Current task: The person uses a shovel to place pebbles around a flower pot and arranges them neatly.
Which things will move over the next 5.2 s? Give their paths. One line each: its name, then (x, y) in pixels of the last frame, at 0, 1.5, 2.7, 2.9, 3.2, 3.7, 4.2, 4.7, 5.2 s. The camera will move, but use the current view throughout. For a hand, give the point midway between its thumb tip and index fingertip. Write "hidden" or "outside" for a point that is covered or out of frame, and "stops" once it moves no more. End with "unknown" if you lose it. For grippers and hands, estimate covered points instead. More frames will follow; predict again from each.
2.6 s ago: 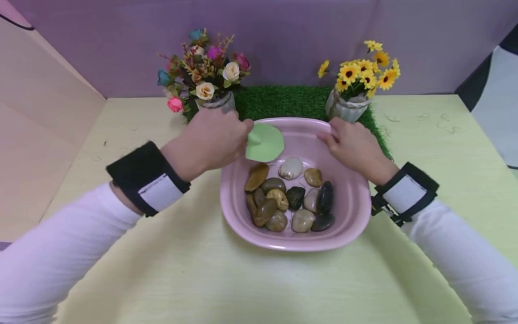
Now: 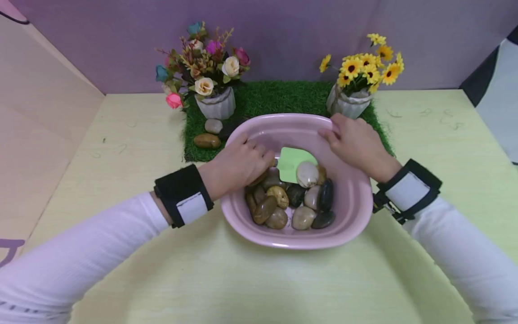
light green shovel with wooden handle: (291, 165) (304, 169) (309, 175) (309, 182) (307, 189) (311, 182) (304, 170) (289, 140) (283, 144)
white veined pebble: (308, 174) (318, 172) (318, 181) (308, 187) (307, 195) (314, 160) (312, 164) stops
small tan pebble: (321, 174) (336, 166) (348, 175) (337, 191) (335, 201) (317, 188) (299, 176) (283, 165) (283, 165)
left hand: (269, 161) (274, 169) (282, 173) (282, 176) (280, 182) (281, 178) (277, 165) (263, 138) (257, 133)

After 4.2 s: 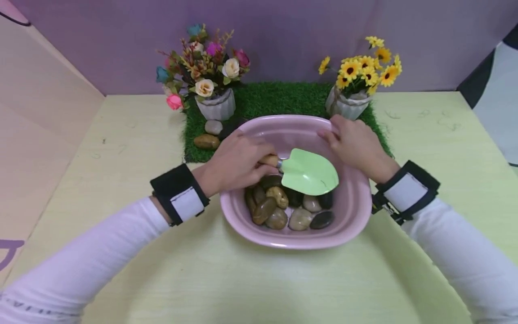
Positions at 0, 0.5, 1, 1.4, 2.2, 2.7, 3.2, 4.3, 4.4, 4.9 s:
light green shovel with wooden handle: (303, 171) (288, 141) (282, 145) (270, 144) (271, 157) (265, 172) (267, 174) (281, 187) stops
small tan pebble: (298, 176) (282, 165) (282, 165) (282, 165) (295, 179) (298, 181) (309, 180) stops
smooth brown oval pebble: (271, 182) (271, 182) (271, 182) (271, 182) (271, 182) (275, 188) (279, 191) (294, 190) stops
dark angular pebble: (295, 198) (295, 198) (295, 198) (295, 198) (295, 198) (295, 198) (302, 197) (305, 198) (305, 197) (309, 199)
left hand: (277, 166) (263, 139) (257, 134) (252, 130) (256, 145) (250, 163) (252, 164) (267, 179) (267, 178) (266, 171)

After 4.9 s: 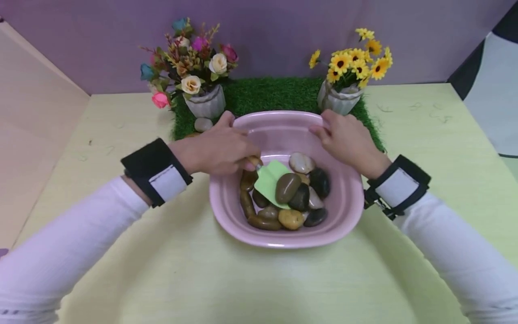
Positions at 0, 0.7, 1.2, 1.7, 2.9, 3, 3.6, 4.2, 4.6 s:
light green shovel with wooden handle: (273, 181) (289, 192) (296, 189) (301, 171) (292, 148) (288, 141) (264, 118) (234, 105) (220, 106)
smooth brown oval pebble: (287, 188) (303, 197) (309, 190) (314, 168) (306, 146) (303, 139) (277, 112) (247, 98) (232, 99)
dark angular pebble: (300, 197) (319, 207) (328, 199) (338, 172) (330, 151) (326, 143) (301, 113) (267, 96) (251, 97)
left hand: (257, 169) (266, 183) (271, 179) (272, 168) (261, 144) (258, 138) (236, 118) (208, 112) (193, 114)

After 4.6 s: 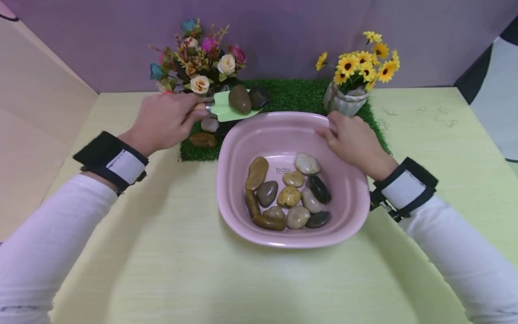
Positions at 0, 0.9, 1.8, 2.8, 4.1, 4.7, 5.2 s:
light green shovel with wooden handle: (227, 106) (215, 116) (214, 127) (218, 125) (218, 87) (274, 132) (280, 143)
smooth brown oval pebble: (240, 99) (228, 110) (226, 123) (240, 117) hidden hidden hidden
dark angular pebble: (259, 97) (245, 109) hidden hidden hidden hidden hidden
left hand: (201, 114) (193, 122) (195, 131) (196, 130) (184, 83) (251, 125) (262, 135)

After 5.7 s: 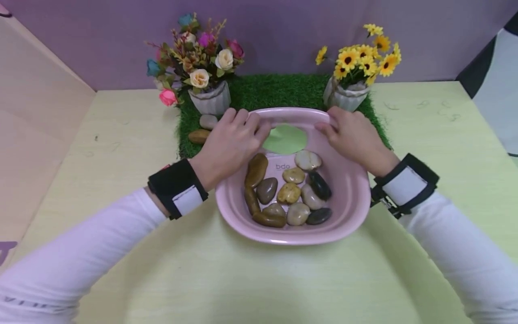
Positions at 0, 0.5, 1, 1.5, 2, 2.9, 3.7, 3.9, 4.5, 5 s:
light green shovel with wooden handle: (282, 140) (288, 148) (286, 147) (285, 154) (291, 154) (287, 159) (291, 159) (292, 163) (298, 174) (298, 186)
white veined pebble: (308, 160) (309, 162) (310, 163) (310, 162) (310, 164) (309, 163) (311, 164) (313, 162) (317, 171) (310, 194)
glossy black oval pebble: (320, 185) (320, 185) (320, 185) (320, 185) (320, 185) (320, 185) (320, 185) (320, 185) (320, 185) (333, 193)
left hand: (265, 131) (267, 138) (269, 138) (265, 149) (268, 147) (266, 150) (273, 148) (272, 154) (274, 164) (275, 177)

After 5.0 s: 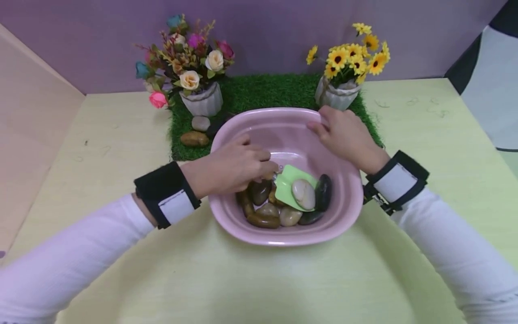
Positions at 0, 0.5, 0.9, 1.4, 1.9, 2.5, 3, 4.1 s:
light green shovel with wooden handle: (291, 185) (289, 187) (289, 186) (293, 185) (298, 186) (296, 184) (291, 170) (270, 144)
white veined pebble: (303, 193) (297, 190) (295, 189) (299, 188) (305, 189) (302, 188) (297, 174) (277, 148)
glossy black oval pebble: (324, 193) (317, 192) (316, 192) (322, 190) (331, 192) (329, 191) (326, 176) (304, 147)
left hand: (268, 178) (265, 181) (266, 182) (269, 183) (270, 182) (266, 182) (257, 170) (234, 144)

